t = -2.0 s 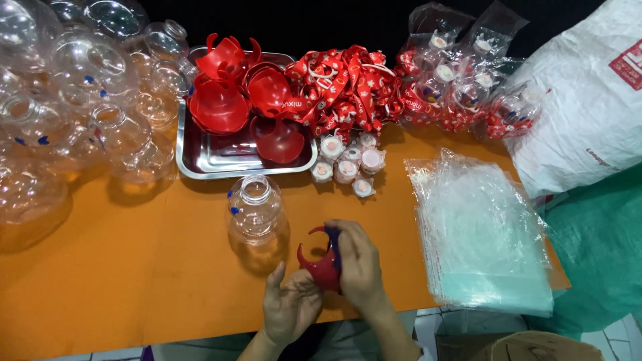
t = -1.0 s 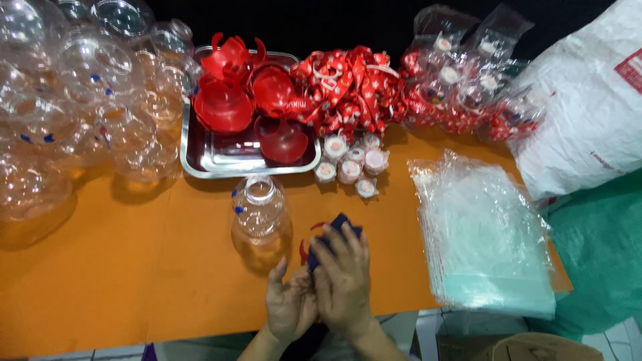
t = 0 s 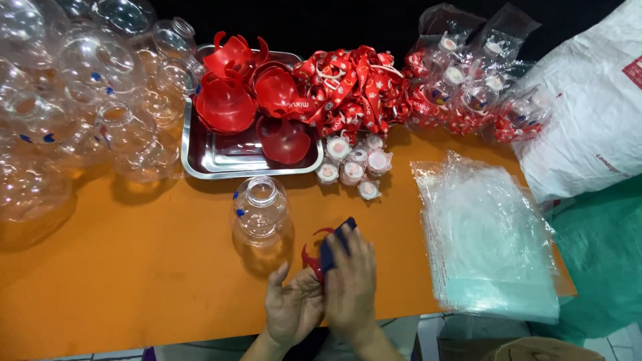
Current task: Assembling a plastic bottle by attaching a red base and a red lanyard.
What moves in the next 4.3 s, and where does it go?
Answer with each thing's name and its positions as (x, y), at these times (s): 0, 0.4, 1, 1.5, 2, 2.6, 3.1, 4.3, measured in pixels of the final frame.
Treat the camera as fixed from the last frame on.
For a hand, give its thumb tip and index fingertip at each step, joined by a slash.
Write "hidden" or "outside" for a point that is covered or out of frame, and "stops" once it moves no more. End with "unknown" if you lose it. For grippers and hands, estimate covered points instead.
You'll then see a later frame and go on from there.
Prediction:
red plastic bottle base: (316, 261) (322, 269) (336, 270) (341, 266) (345, 273) (329, 267) (343, 264) (343, 257)
navy blue cloth: (336, 244) (341, 250) (361, 263) (368, 249) (390, 245) (353, 271) (383, 244) (391, 248)
left hand: (286, 262)/(332, 277) (289, 264)/(335, 272) (309, 260)/(330, 251) (314, 257)/(334, 247) (317, 260)/(336, 254) (316, 260)/(326, 279) (326, 269)/(349, 265) (285, 283)/(298, 269)
right hand: (332, 271)/(330, 237) (341, 246)/(334, 232) (365, 233)/(356, 264) (379, 228)/(365, 254) (408, 222)/(395, 245) (336, 268)/(347, 268) (365, 238)/(378, 223) (330, 270)/(348, 226)

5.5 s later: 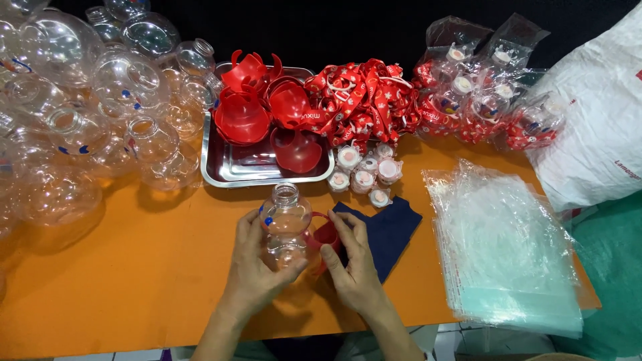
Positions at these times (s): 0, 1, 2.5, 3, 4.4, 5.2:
red plastic bottle base: (323, 241) (320, 254) (322, 253) (331, 266) (336, 254) (331, 264)
clear plastic bottle: (285, 227) (290, 245) (296, 280) (302, 292) (293, 269) (304, 270)
left hand: (307, 259)/(277, 204) (310, 273)/(302, 227) (315, 292)/(307, 231) (322, 325)/(320, 258) (309, 282)/(302, 231) (299, 293)/(312, 229)
right hand: (326, 246)/(329, 211) (330, 247)/(316, 229) (336, 267)/(312, 261) (347, 269)/(320, 273) (348, 270)/(340, 232) (349, 277)/(326, 240)

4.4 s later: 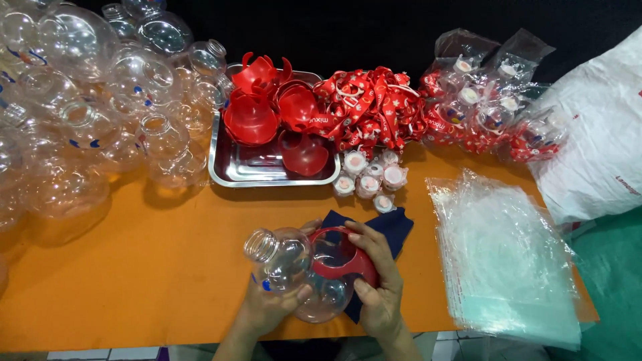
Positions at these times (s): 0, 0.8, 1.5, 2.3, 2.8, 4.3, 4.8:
red plastic bottle base: (346, 259) (340, 268) (318, 244) (313, 233) (306, 236) (311, 240) (306, 240)
clear plastic bottle: (301, 273) (312, 273) (318, 243) (316, 229) (306, 234) (313, 241) (309, 239)
left hand: (317, 286)/(312, 234) (309, 296)/(321, 233) (318, 268)/(290, 203) (305, 261)/(287, 205) (314, 268)/(290, 207) (311, 279)/(284, 216) (313, 287)/(278, 213)
right hand: (357, 275)/(350, 237) (358, 282)/(335, 245) (308, 280)/(338, 203) (312, 262)/(331, 195) (302, 270)/(323, 202) (299, 278)/(328, 221) (349, 243)/(368, 215)

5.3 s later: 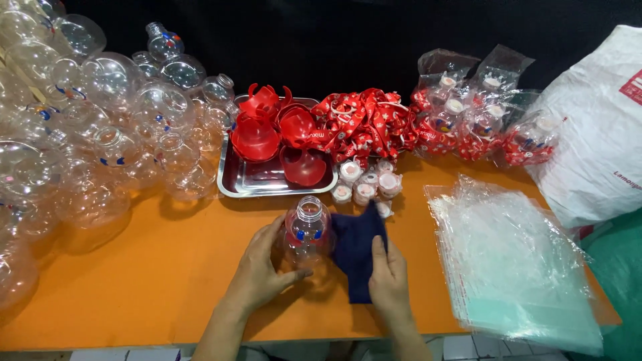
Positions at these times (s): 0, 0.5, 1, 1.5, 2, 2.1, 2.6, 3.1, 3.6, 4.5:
navy blue cloth: (359, 249) (332, 230) (319, 249) (338, 255) (336, 260) (335, 262) (365, 253) (373, 248) stops
clear plastic bottle: (308, 235) (313, 241) (305, 229) (315, 234) (312, 237) (309, 236) (314, 243) (315, 246) (316, 242) (316, 240)
left hand: (311, 273)/(285, 214) (323, 286)/(311, 225) (314, 283)/(311, 234) (315, 273)/(293, 214) (320, 280)/(287, 215) (317, 276)/(287, 210) (320, 282)/(298, 222) (317, 289)/(309, 220) (323, 276)/(308, 221) (297, 286)/(286, 219)
right hand: (377, 238)/(365, 255) (342, 221)/(330, 245) (331, 240)/(330, 228) (342, 242)/(324, 229) (345, 250)/(331, 241) (352, 249)/(338, 242) (354, 240)/(365, 213) (309, 267)/(324, 209) (310, 267)/(325, 216) (338, 262)/(348, 215)

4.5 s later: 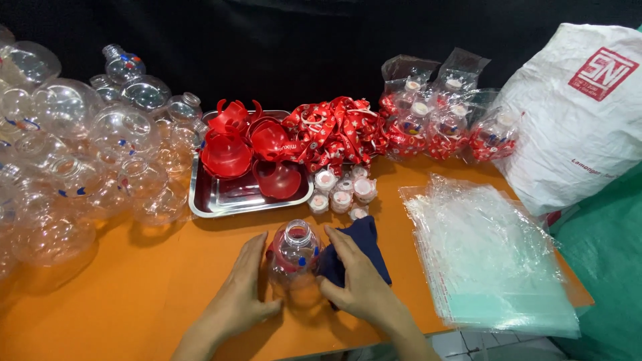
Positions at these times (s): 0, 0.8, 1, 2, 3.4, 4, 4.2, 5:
red plastic bottle base: (290, 254) (290, 254) (290, 254) (290, 254) (290, 254) (290, 254) (282, 251) (262, 249)
clear plastic bottle: (295, 258) (295, 258) (295, 258) (295, 258) (295, 258) (295, 258) (275, 258) (264, 251)
red lanyard with white ring: hidden hidden hidden (307, 104) (273, 191) (267, 199) (269, 195) (275, 189)
left hand: (281, 304)/(264, 237) (291, 153)/(291, 139) (290, 137)/(289, 122) (300, 97)/(304, 90) (264, 184)/(263, 152) (248, 178)/(239, 159) (245, 181)/(236, 158) (254, 180)/(252, 167)
right hand: (319, 276)/(326, 227) (320, 150)/(320, 143) (317, 132)/(318, 126) (319, 91)/(317, 91) (287, 197)/(286, 190) (317, 219)/(312, 207) (300, 234)/(293, 226) (250, 266)/(264, 212)

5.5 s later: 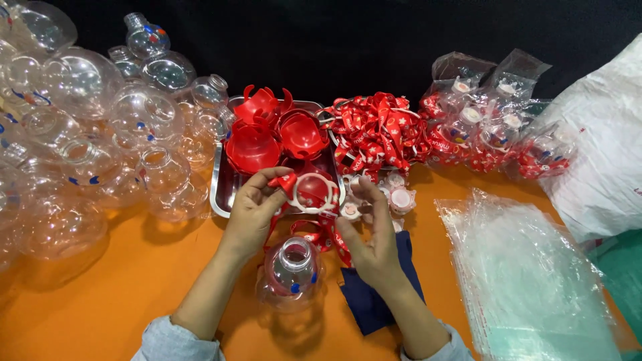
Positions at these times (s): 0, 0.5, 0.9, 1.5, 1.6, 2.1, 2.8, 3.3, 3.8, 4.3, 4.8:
red lanyard with white ring: (311, 209) (341, 219) (360, 228) (365, 279) (367, 287) (396, 315) (401, 329) (370, 340) (338, 328) (338, 314) (316, 337)
left hand: (288, 190)/(288, 170) (294, 210)/(297, 198) (277, 188)/(281, 182) outside/(325, 339) outside/(336, 314) (347, 342)/(345, 323) outside/(323, 344) (340, 322)/(337, 332) (228, 354)/(237, 325) outside/(278, 358) (225, 337)/(234, 333)
right hand: (336, 225)/(357, 183) (384, 196)/(375, 188) (406, 196)/(390, 193) (403, 261)/(400, 281) (404, 270)/(399, 287) (448, 277)/(434, 277) (441, 262)/(418, 272) (402, 303)/(393, 294) (393, 283)/(406, 289) (431, 231)/(429, 253) (380, 301)/(371, 298)

